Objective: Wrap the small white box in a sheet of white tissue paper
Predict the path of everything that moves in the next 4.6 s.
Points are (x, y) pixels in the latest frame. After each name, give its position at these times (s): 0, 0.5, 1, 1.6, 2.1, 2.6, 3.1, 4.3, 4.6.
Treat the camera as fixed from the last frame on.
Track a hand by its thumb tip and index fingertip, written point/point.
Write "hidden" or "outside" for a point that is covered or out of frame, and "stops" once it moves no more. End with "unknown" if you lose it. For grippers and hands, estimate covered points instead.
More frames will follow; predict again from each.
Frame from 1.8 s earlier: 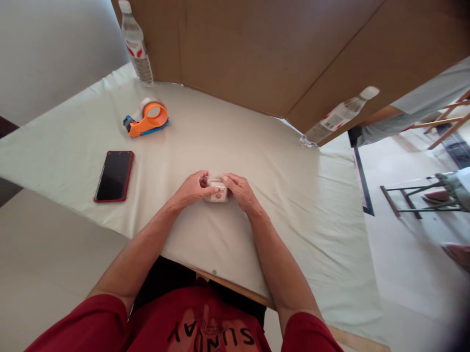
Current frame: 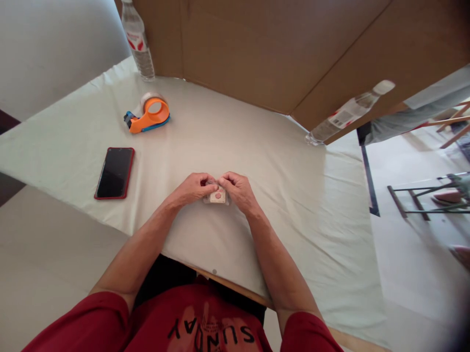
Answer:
left hand: (218, 188)/(217, 188) (217, 187)/(215, 190) (213, 190)/(215, 190) (213, 189)/(215, 190) (212, 190)/(215, 190) (209, 186)/(213, 181) (213, 193)/(217, 190) (204, 179)/(206, 176) (209, 184)/(207, 186)
right hand: (219, 179)/(221, 186) (218, 187)/(217, 189) (218, 191)/(218, 191) (218, 191)/(216, 191) (229, 184)/(225, 182) (236, 180)/(233, 180) (215, 205)/(216, 179) (231, 182)/(229, 178) (225, 178)/(222, 176)

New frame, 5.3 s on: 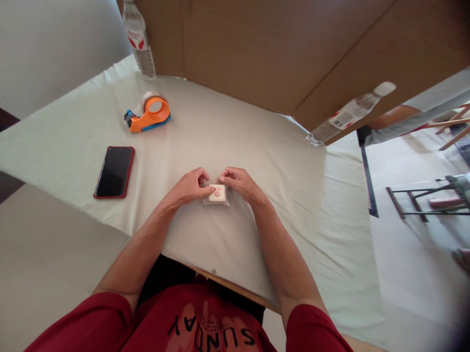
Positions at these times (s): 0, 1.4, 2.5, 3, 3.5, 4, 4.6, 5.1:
left hand: (213, 190)/(207, 182) (216, 191)/(219, 184) (216, 192)/(219, 186) (213, 190)/(217, 179) (206, 185)/(212, 174) (216, 196)/(217, 175) stops
right hand: (219, 179)/(221, 181) (216, 194)/(214, 184) (215, 195)/(214, 184) (232, 184)/(230, 175) (228, 188)/(226, 180) (216, 191)/(217, 188) (223, 169)/(224, 176) (219, 182)/(218, 179)

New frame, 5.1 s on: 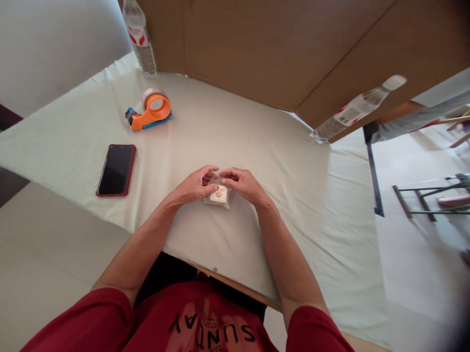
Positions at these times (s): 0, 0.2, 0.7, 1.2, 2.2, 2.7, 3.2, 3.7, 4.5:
small white box with red logo: (219, 194) (219, 194) (219, 193) (219, 199) (214, 205) (214, 197) (214, 197) (221, 191) (220, 186)
translucent white wrapping sheet: (217, 195) (218, 195) (218, 194) (219, 193) (218, 190) (226, 181) (222, 182) (225, 176) (223, 174)
left hand: (217, 188)/(219, 171) (217, 187)/(218, 169) (216, 183)/(219, 170) (216, 180)/(217, 169) (214, 176)/(215, 180) (209, 169)/(208, 172) (220, 181)/(209, 176) (202, 170)/(199, 165) (211, 173)/(209, 169)
right hand: (221, 180)/(220, 178) (221, 175)/(220, 179) (226, 174)/(223, 175) (223, 174)/(224, 176) (220, 178)/(225, 179) (240, 172)/(240, 173) (229, 175)/(224, 174) (248, 168)/(248, 173) (231, 179)/(234, 171)

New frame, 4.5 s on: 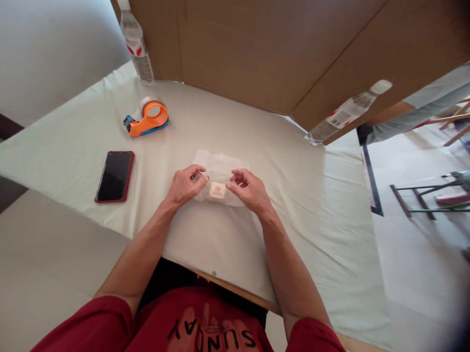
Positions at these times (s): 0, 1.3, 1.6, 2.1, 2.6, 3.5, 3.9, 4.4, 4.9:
small white box with red logo: (217, 190) (269, 198) (268, 198) (268, 198) (268, 198) (268, 198) (265, 195) (261, 191) (222, 184)
translucent white wrapping sheet: (219, 178) (218, 191) (218, 191) stops
left hand: (208, 177)/(206, 174) (200, 188)/(206, 183) (206, 182)/(209, 177) (213, 194)/(212, 174) (210, 196)/(212, 174) (201, 202)/(209, 178) stops
right hand: (228, 183)/(230, 174) (260, 202)/(270, 184) (224, 198)/(221, 183) (222, 188)/(223, 174) (220, 196)/(221, 180) (222, 198)/(222, 182) (242, 191)/(246, 173) (253, 194)/(258, 176) (216, 192)/(215, 169)

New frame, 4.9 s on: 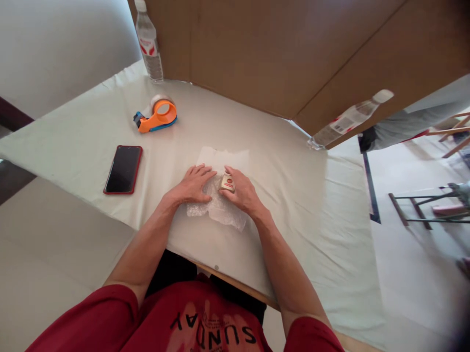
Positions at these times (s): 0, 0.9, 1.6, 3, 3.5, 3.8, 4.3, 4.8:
translucent white wrapping sheet: (219, 187) (219, 187) (219, 187) (225, 174) (224, 173) stops
left hand: (209, 198)/(216, 174) (209, 198)/(216, 173) (210, 186)/(216, 170) (222, 178)/(218, 178) (221, 179)/(218, 176) (221, 179)/(219, 176) (220, 178)/(219, 176) (210, 174)/(210, 173)
right hand: (221, 190)/(221, 167) (221, 191)/(222, 172) (223, 196)/(226, 170) (237, 180)/(238, 180) (236, 180)/(236, 178) (249, 177)/(247, 170) (226, 184)/(223, 180) (223, 186)/(220, 181)

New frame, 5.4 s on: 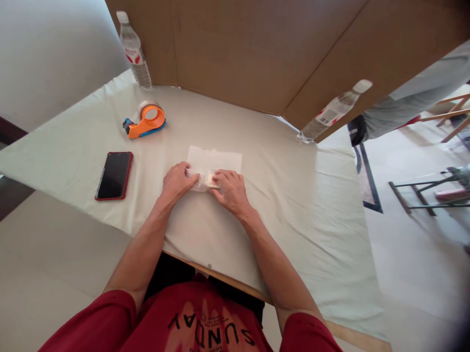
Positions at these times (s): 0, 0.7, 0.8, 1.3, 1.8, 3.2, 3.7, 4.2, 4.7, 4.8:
left hand: (196, 175)/(190, 169) (196, 176)/(191, 177) (192, 174)/(190, 175) (184, 181)/(178, 178) (192, 179)/(190, 180) (190, 180)/(184, 184) stops

